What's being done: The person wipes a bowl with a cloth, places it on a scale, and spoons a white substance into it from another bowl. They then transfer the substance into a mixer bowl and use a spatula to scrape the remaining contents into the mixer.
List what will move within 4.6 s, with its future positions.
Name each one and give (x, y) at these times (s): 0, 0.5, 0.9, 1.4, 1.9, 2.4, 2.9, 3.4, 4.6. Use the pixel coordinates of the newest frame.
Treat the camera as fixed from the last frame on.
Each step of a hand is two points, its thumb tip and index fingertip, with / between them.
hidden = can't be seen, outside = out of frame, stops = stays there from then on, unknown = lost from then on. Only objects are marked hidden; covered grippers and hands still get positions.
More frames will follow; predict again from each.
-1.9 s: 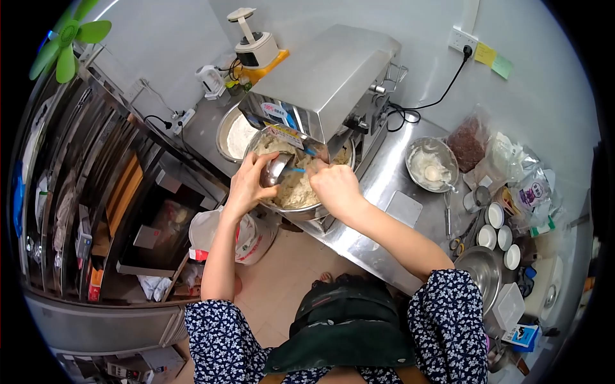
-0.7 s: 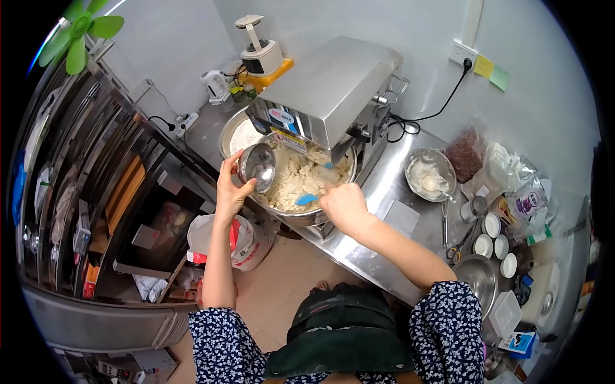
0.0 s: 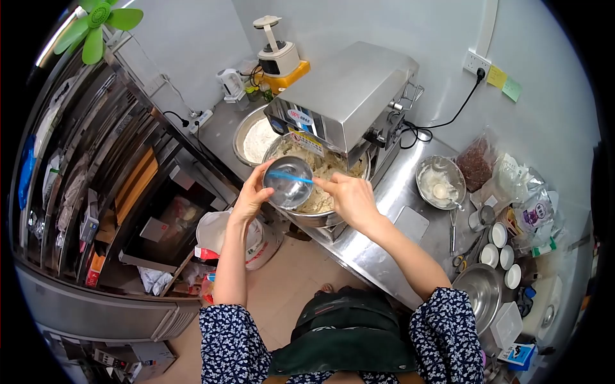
small steel bowl: (288, 182) (296, 180) (298, 179) (290, 175) (291, 171) (276, 160) (273, 160) (284, 170) (250, 164)
blue silicone spatula: (299, 180) (308, 185) (316, 179) (326, 169) (317, 174) (310, 188) (326, 198) (313, 161) (292, 184)
left hand: (276, 191)/(274, 162) (289, 195)/(288, 159) (291, 194)/(293, 158) (284, 189)/(282, 154) (286, 185)/(279, 151) (274, 170)/(260, 149) (269, 168)/(254, 147) (279, 180)/(267, 151) (249, 175)/(228, 158)
right hand: (333, 192)/(319, 180) (333, 190)/(327, 179) (339, 190)/(332, 178) (353, 193)/(341, 176) (349, 197)/(336, 186) (338, 208)/(328, 198) (351, 205)/(347, 202) (352, 184)/(332, 171) (311, 195)/(308, 188)

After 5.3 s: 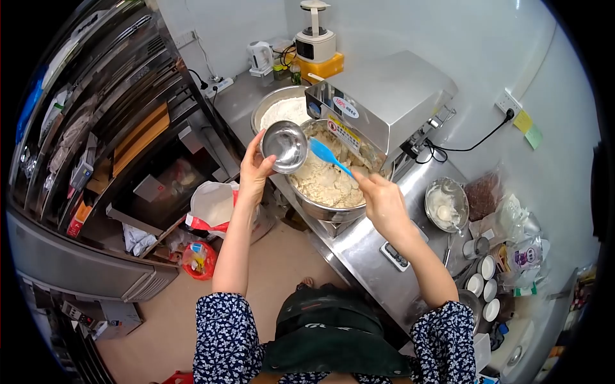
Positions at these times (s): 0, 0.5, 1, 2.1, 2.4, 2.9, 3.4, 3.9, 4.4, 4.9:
small steel bowl: (283, 147) (308, 148) (285, 138) (268, 145) (268, 145) (301, 158) (303, 154) (300, 148) (306, 152) (315, 157)
blue silicone spatula: (333, 159) (322, 180) (316, 172) (324, 165) (339, 180) (326, 160) (356, 158) (346, 185) (351, 187) (325, 181)
left hand: (278, 155)/(265, 132) (302, 162)/(290, 132) (277, 143)/(264, 127) (259, 150)/(250, 138) (260, 151)/(250, 137) (296, 166)/(287, 137) (296, 164)/(287, 133) (291, 155)/(282, 129) (300, 159)/(290, 132) (308, 172)/(298, 137)
right hand: (366, 194)/(355, 175) (351, 202)/(341, 187) (344, 185)/(334, 175) (349, 187)/(339, 173) (355, 199)/(348, 183) (368, 180)/(352, 164) (385, 195)/(373, 173) (384, 206)/(372, 190) (381, 209)/(369, 189) (356, 204)/(347, 188)

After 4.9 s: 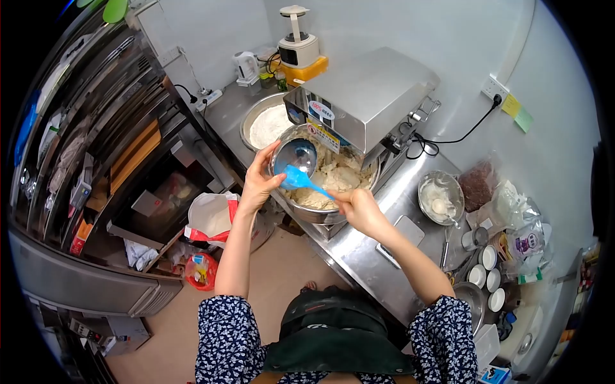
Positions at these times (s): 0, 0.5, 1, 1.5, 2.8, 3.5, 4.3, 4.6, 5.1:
small steel bowl: (295, 161) (254, 149) (250, 149) (238, 158) (201, 180) (216, 175) (229, 165) (221, 154) (224, 152)
blue silicone spatula: (308, 184) (305, 172) (302, 167) (304, 168) (275, 142) (271, 152) (294, 140) (294, 132) (313, 137)
left hand: (289, 176)/(278, 143) (242, 157)/(232, 142) (238, 157)/(229, 142) (226, 166)/(222, 153) (190, 189)/(191, 172) (201, 184)/(204, 168) (212, 173)/(215, 158) (204, 159)/(213, 147) (207, 154)/(221, 141)
right hand: (341, 204)/(330, 190) (333, 188)/(324, 177) (322, 185)/(318, 176) (329, 186)/(325, 174) (289, 155)/(291, 148) (289, 158)/(293, 156) (306, 162)/(308, 154) (303, 156)/(305, 153) (312, 158)/(316, 156)

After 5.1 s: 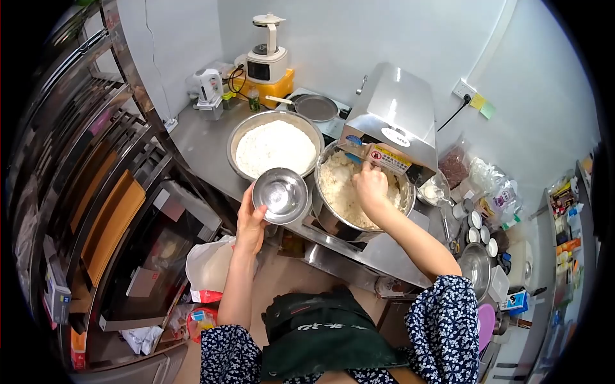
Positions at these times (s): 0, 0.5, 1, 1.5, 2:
small steel bowl: (281, 196) (282, 194) (277, 194) (310, 187) (422, 268)
blue silicone spatula: (355, 159) (352, 162) (369, 176) (368, 183) (473, 234)
left hand: (266, 204)/(259, 182) (266, 201)/(263, 183) (263, 202)/(262, 184) (299, 198)/(289, 169) (414, 256)/(414, 254)
right hand: (360, 181)/(360, 178) (366, 185)/(367, 184) (377, 193)/(378, 186) (405, 226)/(396, 204) (470, 266)/(470, 253)

